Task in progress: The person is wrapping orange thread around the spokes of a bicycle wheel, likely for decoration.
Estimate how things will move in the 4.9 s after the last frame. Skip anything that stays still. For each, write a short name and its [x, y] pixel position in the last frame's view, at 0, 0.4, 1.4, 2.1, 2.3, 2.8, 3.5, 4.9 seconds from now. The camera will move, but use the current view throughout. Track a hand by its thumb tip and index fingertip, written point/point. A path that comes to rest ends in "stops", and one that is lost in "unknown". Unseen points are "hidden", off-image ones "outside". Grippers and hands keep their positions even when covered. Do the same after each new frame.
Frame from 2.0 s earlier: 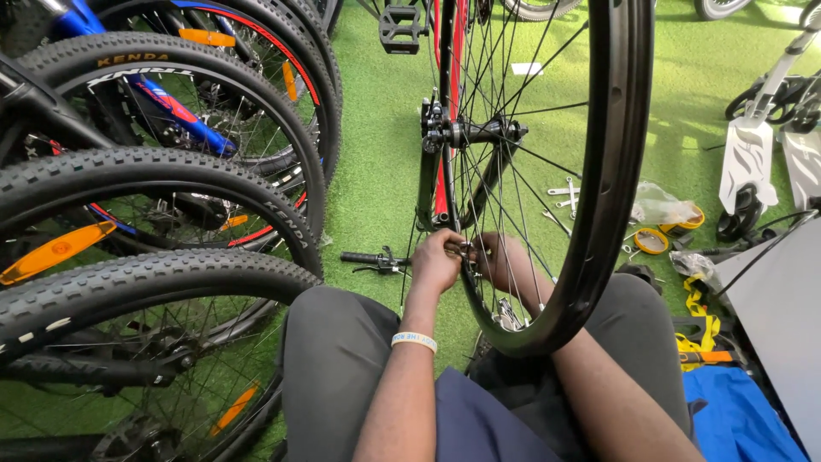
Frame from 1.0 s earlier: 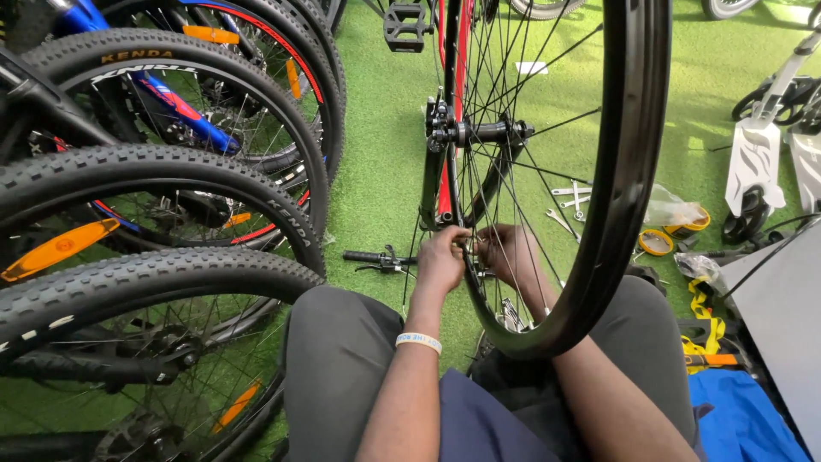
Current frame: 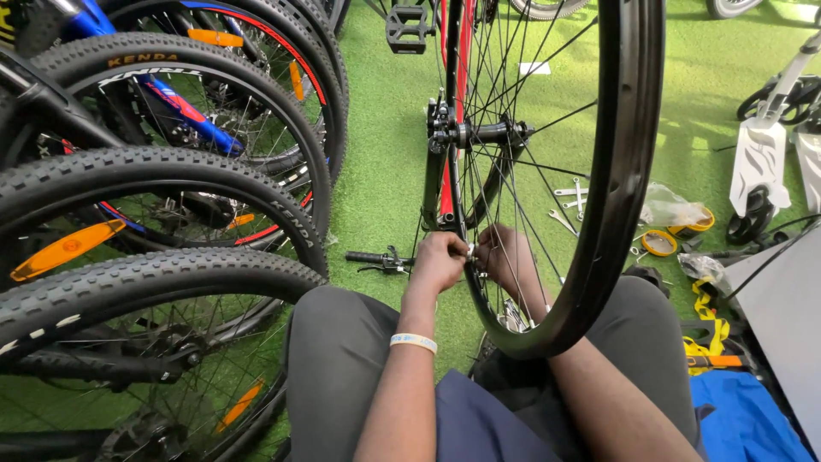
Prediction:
left hand: [459, 257]/[470, 253] [468, 255]/[455, 245] [474, 261]/[462, 242] [470, 264]/[459, 246] [471, 264]/[460, 248] [460, 262]/[466, 224] [456, 259]/[469, 243] [465, 260]/[467, 245]

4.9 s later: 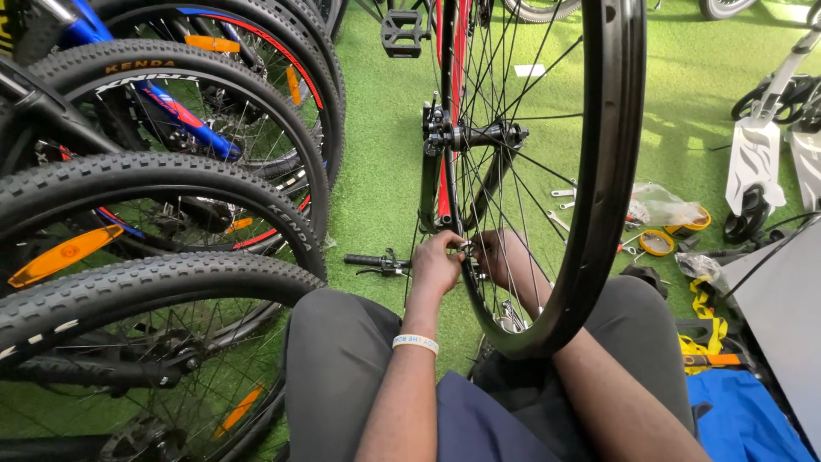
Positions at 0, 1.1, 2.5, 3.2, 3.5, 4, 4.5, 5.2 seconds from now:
black spoked bicycle wheel without tire: [499, 135] [497, 135] [498, 135] [494, 135] [492, 137] [491, 136] [493, 136] [481, 135]
small silver spoke wrench: [464, 249] [468, 253] [468, 253] [466, 256] [467, 254] [470, 254] [471, 253] [563, 209]
right hand: [478, 253]/[477, 258] [473, 247]/[474, 249] [469, 263]/[472, 258] [474, 254]/[473, 251] [474, 265]/[469, 253] [473, 256]/[468, 247] [476, 254]/[470, 251] [540, 212]/[532, 204]

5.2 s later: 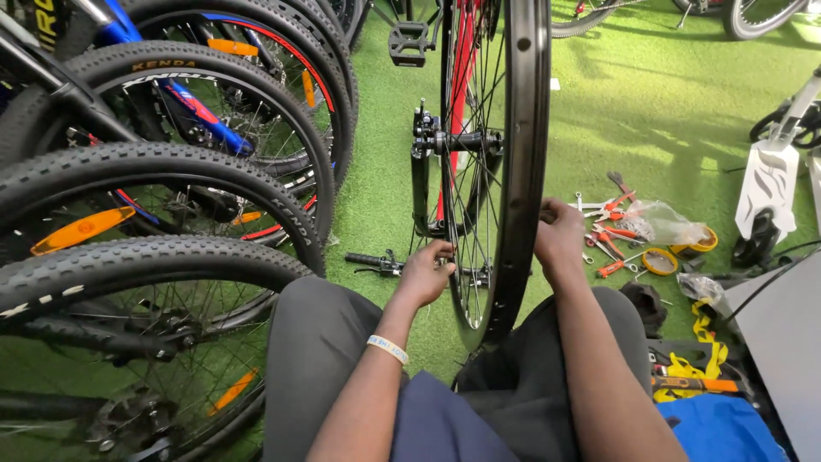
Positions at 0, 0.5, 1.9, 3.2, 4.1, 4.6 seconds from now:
small silver spoke wrench: [544, 214] [529, 208] stops
left hand: [454, 270]/[455, 252] [454, 277]/[453, 257] [447, 273]/[461, 278] [388, 246]/[386, 244] [445, 275]/[442, 268] [450, 276]/[450, 287]

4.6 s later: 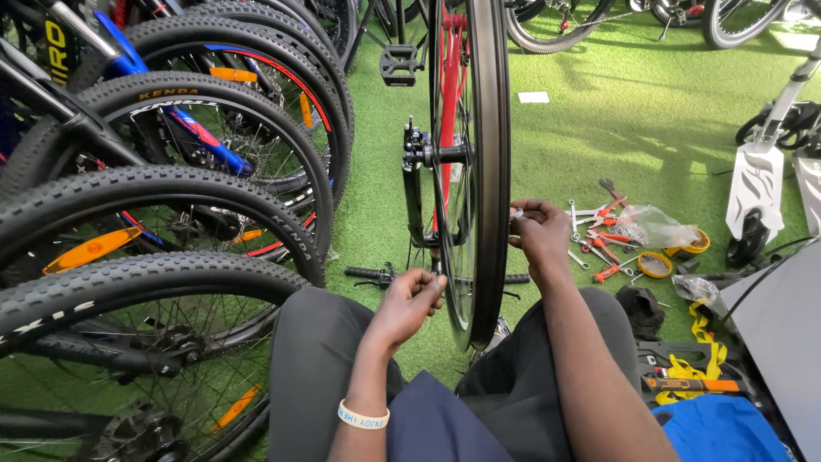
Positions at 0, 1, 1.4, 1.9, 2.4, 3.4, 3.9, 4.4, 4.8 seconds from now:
left hand: [442, 279]/[443, 290] [442, 300]/[428, 304] [436, 291]/[437, 292] [451, 284]/[454, 273] [447, 286]/[460, 301] [466, 282]/[472, 299] [466, 282]/[469, 302] [463, 281]/[464, 296] [437, 254]/[434, 236]
right hand: [508, 212]/[512, 207] [515, 223]/[513, 206] [515, 224]/[511, 205] [513, 223]/[510, 205] [516, 224]/[512, 207] [514, 224]/[512, 208] [492, 226]/[479, 225] [464, 257]/[455, 238] [464, 273]/[446, 246]

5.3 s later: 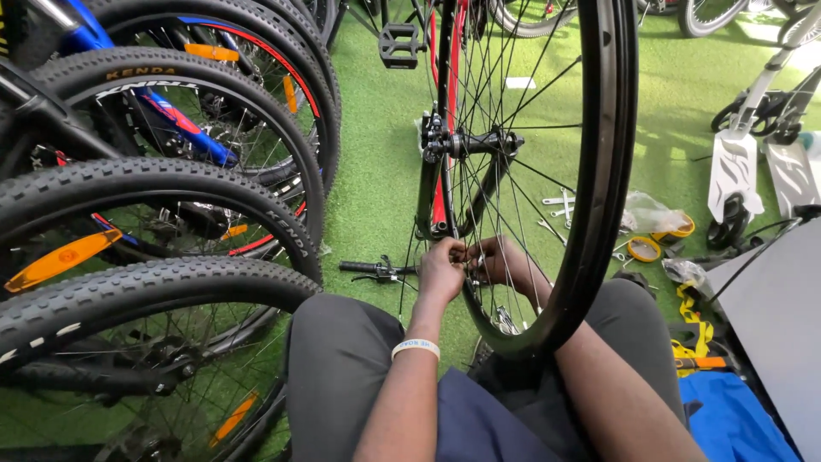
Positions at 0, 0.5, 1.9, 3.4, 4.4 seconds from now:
small silver spoke wrench: [472, 261] [471, 259] [471, 250] [463, 259] [489, 243]
right hand: [477, 270]/[464, 259] [475, 264]/[469, 260] [472, 255]/[460, 247] [469, 267]/[468, 261] [484, 249]/[484, 241]

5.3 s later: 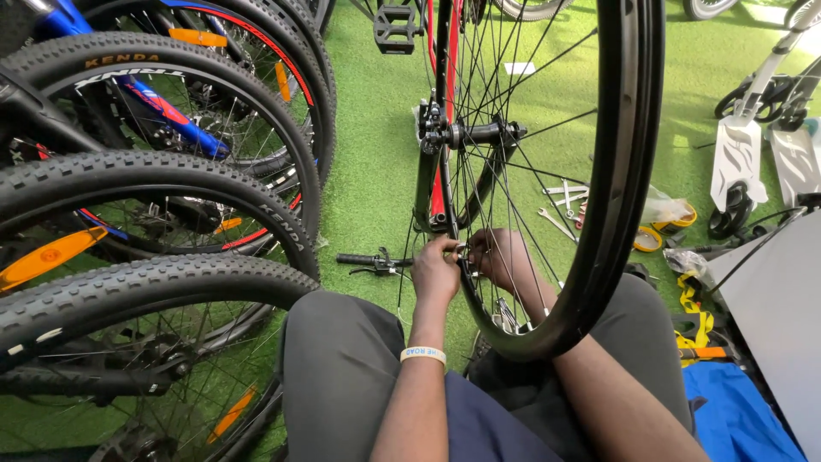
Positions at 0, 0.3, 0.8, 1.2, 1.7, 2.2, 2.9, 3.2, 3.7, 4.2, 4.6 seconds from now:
small silver spoke wrench: [462, 250] [462, 252] [465, 247] [464, 250] [467, 250] [466, 250] [466, 248] [484, 239] [463, 240] [461, 243] [462, 249]
left hand: [453, 258]/[458, 248] [460, 269]/[462, 255] [467, 258]/[457, 247] [470, 255]/[457, 251] [470, 259]/[454, 249] [463, 245]/[459, 245] [450, 263]/[454, 241] [451, 261]/[461, 224] [450, 266]/[459, 238] [448, 265]/[459, 239] [452, 260]/[459, 253]
right hand: [468, 261]/[465, 257] [467, 249]/[468, 244] [471, 264]/[468, 250] [467, 254]/[471, 248] [467, 266]/[468, 252] [470, 261]/[466, 259] [468, 262]/[469, 251] [489, 243]/[487, 234] [466, 246]/[464, 234] [466, 254]/[465, 244] [472, 250]/[468, 244]

